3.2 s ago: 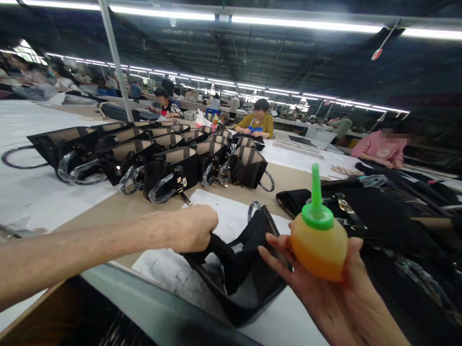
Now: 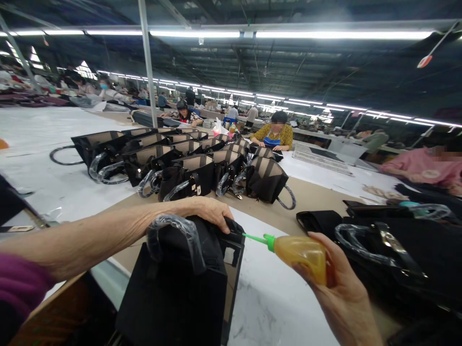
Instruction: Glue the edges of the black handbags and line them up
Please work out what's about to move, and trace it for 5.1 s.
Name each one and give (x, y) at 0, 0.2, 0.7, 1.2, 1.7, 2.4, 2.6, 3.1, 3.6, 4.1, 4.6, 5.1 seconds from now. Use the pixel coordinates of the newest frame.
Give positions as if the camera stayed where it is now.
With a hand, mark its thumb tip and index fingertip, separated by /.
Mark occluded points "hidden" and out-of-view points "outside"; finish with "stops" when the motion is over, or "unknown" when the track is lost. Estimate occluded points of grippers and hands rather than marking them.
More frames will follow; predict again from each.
amber glue bottle with green nozzle: (300, 258) (300, 261) (303, 273) (300, 281) (302, 280) (299, 292) (295, 303) (289, 335) (299, 338) (274, 279) (257, 262) (255, 275)
black handbag with tan side panels: (184, 286) (184, 288) (183, 289) (184, 289) (184, 292) (186, 300) (186, 301) (186, 296) (187, 285) (178, 280) (170, 280) (165, 293)
left hand: (226, 235)/(232, 236) (226, 235)/(232, 238) (228, 238)/(232, 239) (229, 238)/(232, 240) (230, 239)/(233, 241) (231, 240)/(233, 243) (232, 240)/(233, 244) (231, 242)/(231, 245) (230, 237)/(231, 245) (208, 231)/(215, 234) (205, 247)/(212, 244) (202, 253)/(210, 249)
right hand: (298, 263)/(309, 237) (298, 267)/(308, 241) (302, 281)/(311, 255) (300, 292)/(305, 265) (299, 289)/(310, 264) (297, 298)/(303, 272) (294, 312)/(299, 283) outside/(288, 311) (303, 339)/(299, 308) (276, 280)/(281, 264) (253, 263)/(262, 249) (253, 275)/(260, 261)

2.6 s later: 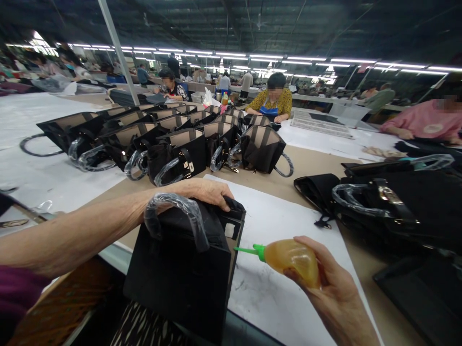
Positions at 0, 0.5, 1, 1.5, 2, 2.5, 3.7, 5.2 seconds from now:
amber glue bottle with green nozzle: (291, 260) (285, 287) (294, 288) (270, 241) (254, 228) (252, 240) (248, 263) (246, 319)
black handbag with tan side panels: (186, 269) (185, 265) (177, 258) (172, 253) (163, 254) (159, 266) (148, 280) (155, 278)
left hand: (227, 211)/(228, 214) (226, 212)/(227, 215) (220, 208)/(222, 215) (199, 205)/(207, 207) (197, 220)/(204, 216) (194, 226)/(203, 221) (189, 234)/(198, 230) (195, 240)/(199, 231)
right hand: (289, 268)/(295, 242) (281, 296)/(284, 267) (298, 290)/(295, 263) (271, 242)/(277, 228) (249, 230)/(259, 216) (249, 240)/(257, 227) (248, 261)/(253, 247) (246, 320)/(252, 292)

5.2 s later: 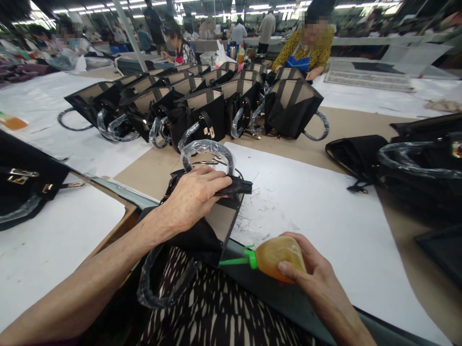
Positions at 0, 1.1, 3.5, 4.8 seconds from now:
amber glue bottle with green nozzle: (279, 259) (283, 260) outside (270, 125)
black handbag with tan side panels: (196, 221) (193, 220) (245, 196) (206, 197)
left hand: (229, 192)/(231, 186) (228, 187)/(230, 182) (270, 266)/(283, 263) (207, 167)/(193, 156)
right hand: (280, 258)/(282, 240) (284, 259)/(291, 240) outside (293, 100)/(257, 118)

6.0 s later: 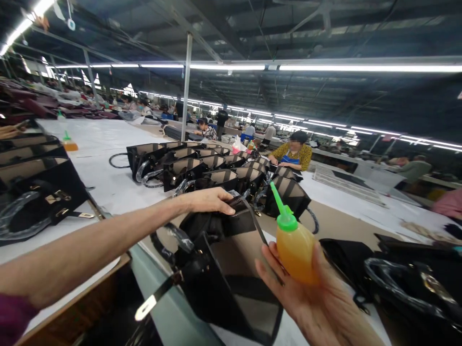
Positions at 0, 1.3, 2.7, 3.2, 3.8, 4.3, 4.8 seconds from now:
amber glue bottle with green nozzle: (297, 250) (297, 280) (298, 289) (293, 288) (286, 298) (278, 314) (268, 331)
black handbag with tan side panels: (224, 271) hidden hidden (198, 282) (199, 282) (198, 280) (195, 281)
right hand: (316, 239)/(290, 235) (295, 282)/(306, 266) (295, 290)/(307, 279) (291, 289)/(301, 278) (285, 298)/(293, 286) (277, 318)/(286, 302) (265, 336)/(274, 314)

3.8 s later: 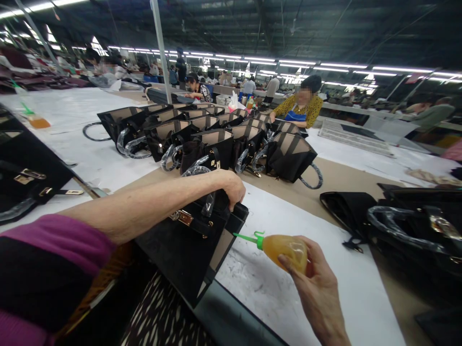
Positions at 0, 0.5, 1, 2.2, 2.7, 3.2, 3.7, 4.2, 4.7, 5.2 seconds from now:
amber glue bottle with green nozzle: (284, 253) (275, 267) (265, 281) (248, 231) (247, 237) (249, 244) (247, 252) (245, 262) (246, 277) (244, 287)
black handbag with tan side panels: (193, 244) (193, 243) (185, 246) (162, 226) (156, 241) (152, 251) (150, 257) stops
left hand: (229, 211)/(240, 210) (229, 212)/(236, 208) (222, 211)/(227, 212) (196, 215)/(200, 207) (190, 227)/(195, 219) (184, 237)/(192, 228) (180, 243)/(192, 230) stops
right hand: (283, 254)/(292, 240) (274, 271)/(284, 255) (261, 287)/(271, 266) (245, 232)/(256, 217) (244, 237)/(252, 226) (247, 243)/(253, 233) (247, 249)/(251, 241) (246, 258)/(248, 249) (245, 276)/(246, 263) (243, 284)/(245, 273)

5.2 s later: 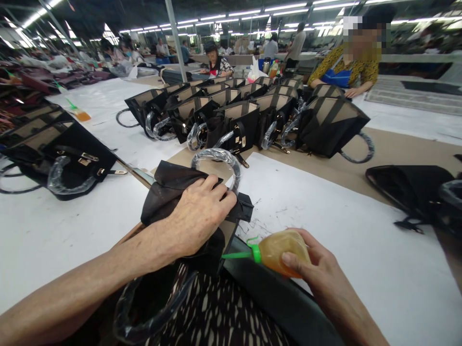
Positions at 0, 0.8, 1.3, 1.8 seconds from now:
amber glue bottle with green nozzle: (284, 253) (287, 266) (285, 266) (293, 272)
right hand: (284, 250)/(283, 241) (288, 257)/(279, 251) (285, 256)/(276, 254) (291, 263)/(292, 254)

